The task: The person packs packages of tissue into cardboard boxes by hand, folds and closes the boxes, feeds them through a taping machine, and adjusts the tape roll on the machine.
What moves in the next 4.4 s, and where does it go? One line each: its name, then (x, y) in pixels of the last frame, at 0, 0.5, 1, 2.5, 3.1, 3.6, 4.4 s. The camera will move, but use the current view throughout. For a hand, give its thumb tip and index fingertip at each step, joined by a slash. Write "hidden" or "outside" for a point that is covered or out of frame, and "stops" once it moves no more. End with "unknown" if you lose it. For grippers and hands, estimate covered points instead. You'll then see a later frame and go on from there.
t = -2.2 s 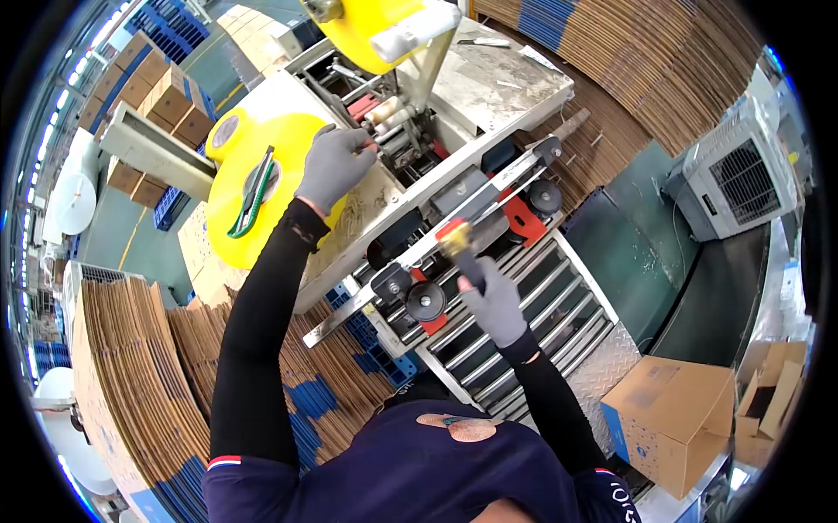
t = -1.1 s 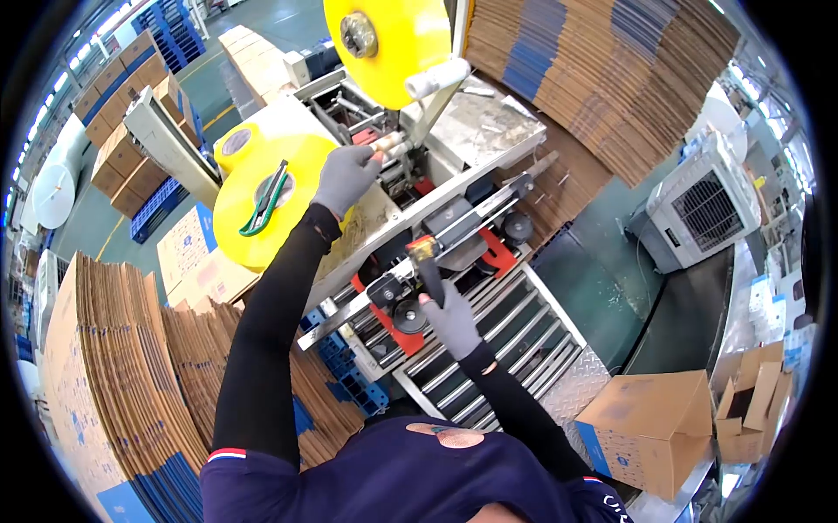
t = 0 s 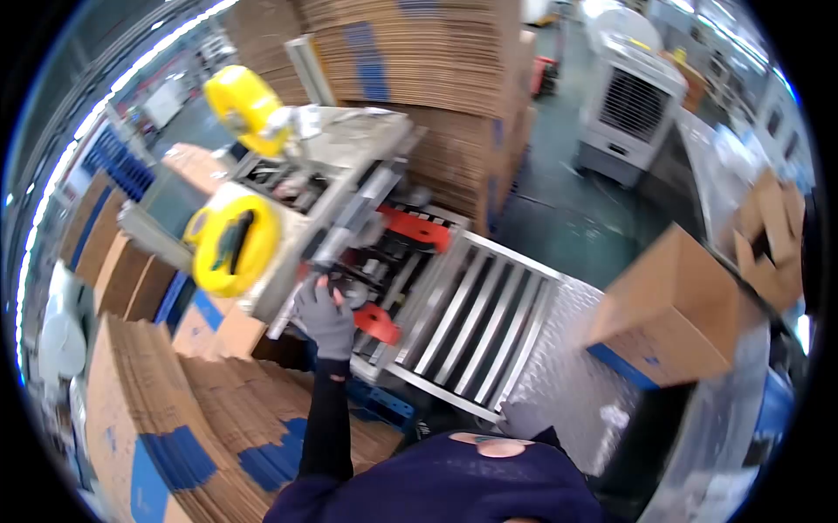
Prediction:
brown cardboard box with blue stripe: (118, 438) (118, 438) (118, 438) (651, 486) (661, 444) (673, 453) (653, 462)
left hand: (339, 296)/(327, 280) (517, 449)/(513, 431) outside (590, 487)/(589, 479) (689, 419)/(670, 392) (694, 399)/(686, 398) (665, 462)/(678, 438)
right hand: (493, 424)/(501, 414) (618, 448)/(620, 444) (578, 471)/(583, 461) (717, 463)/(725, 460) (719, 450)/(728, 441) (661, 516)/(686, 482) (682, 492)/(671, 476)

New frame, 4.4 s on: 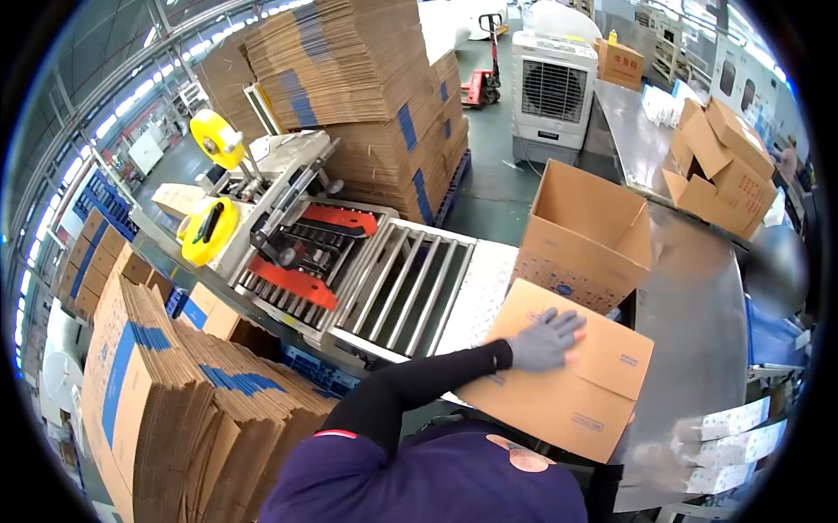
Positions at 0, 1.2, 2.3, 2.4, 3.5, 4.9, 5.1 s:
brown cardboard box with blue stripe: (560, 369) (576, 345) (535, 340) (544, 338) (556, 343) (543, 350) (553, 354)
white and blue tissue pack: hidden (792, 322) (792, 322) (792, 322) (792, 322) (719, 326) (687, 272)
left hand: (568, 362)/(579, 336) (513, 324)/(517, 302) (513, 311)/(506, 304) (524, 309)/(517, 306) (537, 311)/(532, 308) (527, 326)/(525, 327) (532, 325)/(527, 328)
right hand: (626, 411)/(606, 394) (615, 389)/(655, 365) (705, 393)/(718, 384) (704, 400)/(719, 392) unknown

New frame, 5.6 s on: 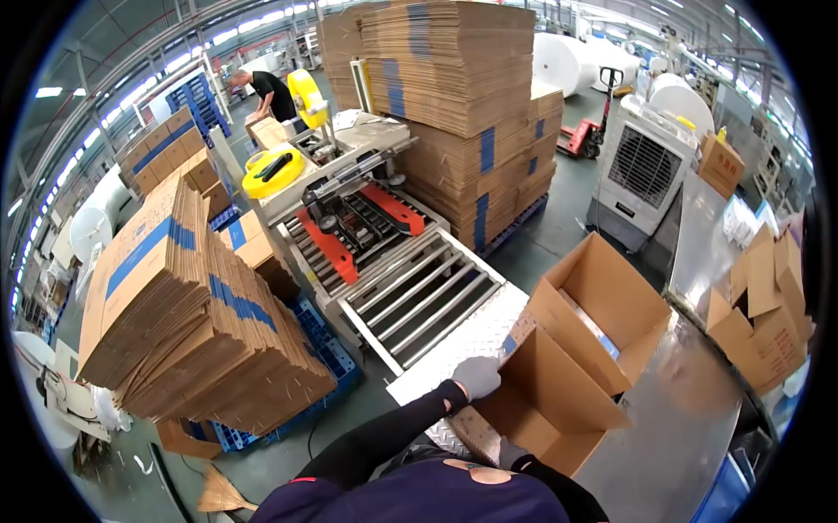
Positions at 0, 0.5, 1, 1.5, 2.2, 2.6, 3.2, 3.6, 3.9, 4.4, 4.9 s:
brown cardboard box with blue stripe: (537, 405) (535, 422) (520, 416) stops
white and blue tissue pack: (477, 435) (497, 453) stops
white and blue tissue pack: hidden hidden hidden hidden (743, 470) (718, 504) (697, 500) (698, 490) (695, 493) (700, 520) (531, 458)
white and blue tissue pack: hidden hidden hidden hidden hidden hidden hidden hidden hidden (704, 513) (638, 445)
left hand: (493, 373)/(490, 371) (509, 377)/(521, 344) (565, 460)/(592, 448) (595, 488)/(620, 476) (581, 490)/(617, 473) (594, 483)/(627, 466) (635, 502)/(667, 490) (642, 501)/(669, 491) (639, 499)/(666, 491) (639, 506)/(665, 503) (519, 429)/(532, 415)
right hand: (492, 469)/(506, 441) (611, 480)/(624, 477) (634, 492)/(648, 498) (665, 492)/(676, 502) (709, 432)/(719, 434) (676, 474)/(702, 470) (654, 512)/(653, 515) (727, 481)/(741, 471) (706, 446)/(721, 438) (676, 516)/(675, 516) (595, 455)/(623, 429)

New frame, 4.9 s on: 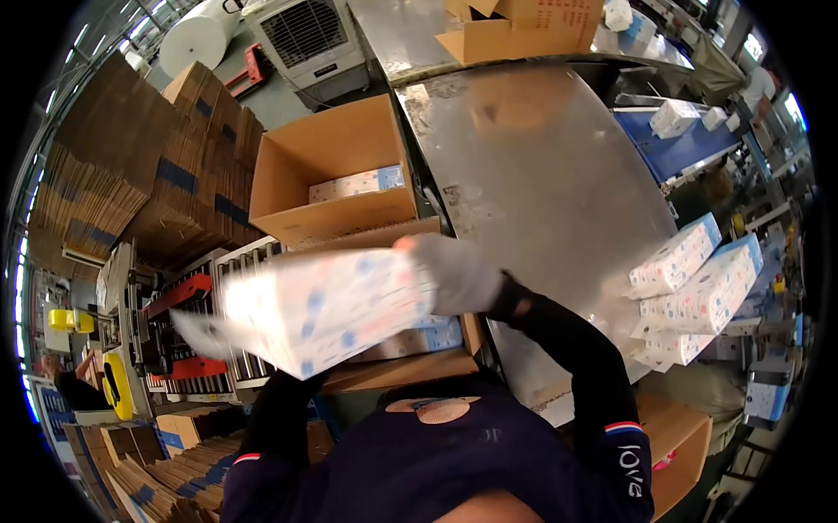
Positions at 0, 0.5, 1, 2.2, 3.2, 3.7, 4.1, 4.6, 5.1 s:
white and blue tissue pack: (399, 340) (418, 337) (406, 324) (406, 324) (406, 324) (406, 324) (406, 324) hidden hidden
white and blue tissue pack: (330, 307) (413, 294) (406, 305) (398, 305) (398, 305) (398, 305) (398, 305) hidden hidden
white and blue tissue pack: (673, 118) (673, 118) (621, 105) (388, 357) (410, 355) stops
white and blue tissue pack: (714, 118) (714, 118) (714, 118) (714, 118) (714, 118) (714, 118) (572, 138) (554, 204) (558, 196)
white and blue tissue pack: hidden hidden (681, 98) (681, 98) (681, 98) (681, 98) (681, 98) (681, 98) (626, 113)
left hand: (383, 320)/(377, 300) (404, 308)/(392, 289) (405, 314)/(389, 282) (342, 297)/(346, 294) (466, 288)/(468, 291) (348, 321)/(340, 321) (437, 270)/(427, 254) (550, 234)/(569, 186) (551, 217)/(565, 190)
right hand: (424, 289)/(410, 245) (412, 296)/(401, 271) (630, 121)/(626, 102) (413, 352)/(405, 326) (589, 311)/(590, 309) (618, 197)/(627, 176) (535, 135)/(544, 113) (593, 184)/(596, 170) (593, 117)/(591, 109)

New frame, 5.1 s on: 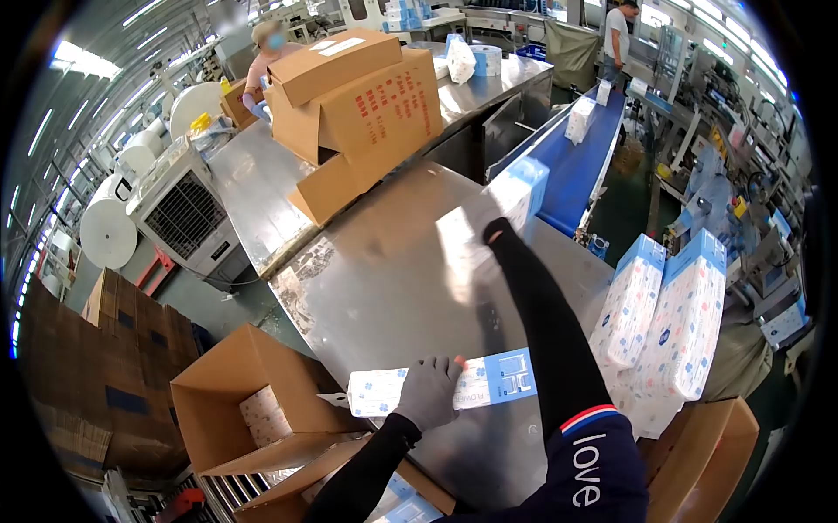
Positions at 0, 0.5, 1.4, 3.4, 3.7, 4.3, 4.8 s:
brown cardboard box with blue stripe: (343, 490) (343, 490) (345, 513) outside hidden hidden hidden
white and blue tissue pack: (445, 383) (488, 497) outside hidden hidden hidden hidden
white and blue tissue pack: (495, 213) (497, 350) outside hidden hidden hidden hidden
left hand: (452, 396)/(456, 359) outside/(389, 489) outside outside unknown
right hand: (468, 219)/(463, 208) (524, 304)/(519, 301) (333, 503)/(319, 478) outside/(184, 514) outside outside unknown

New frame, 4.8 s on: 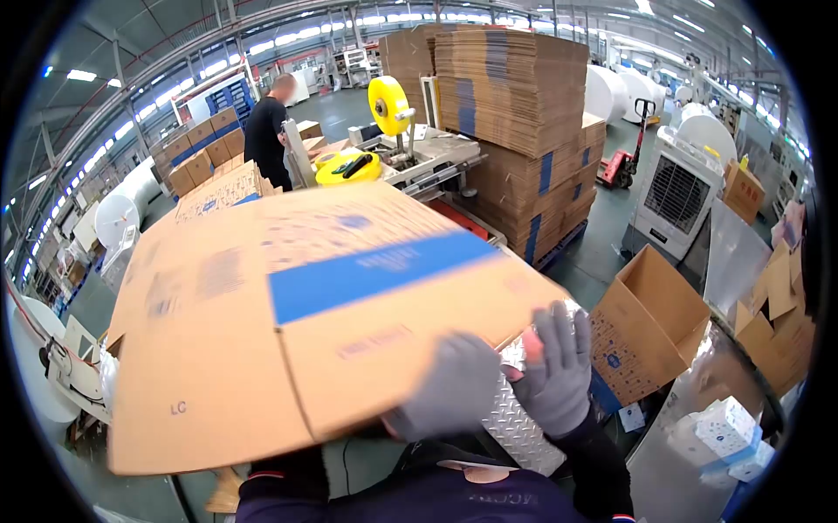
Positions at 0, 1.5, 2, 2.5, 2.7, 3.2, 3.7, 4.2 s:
brown cardboard box with blue stripe: (327, 307) hidden hidden hidden (501, 315) (589, 397) (543, 388) (573, 412)

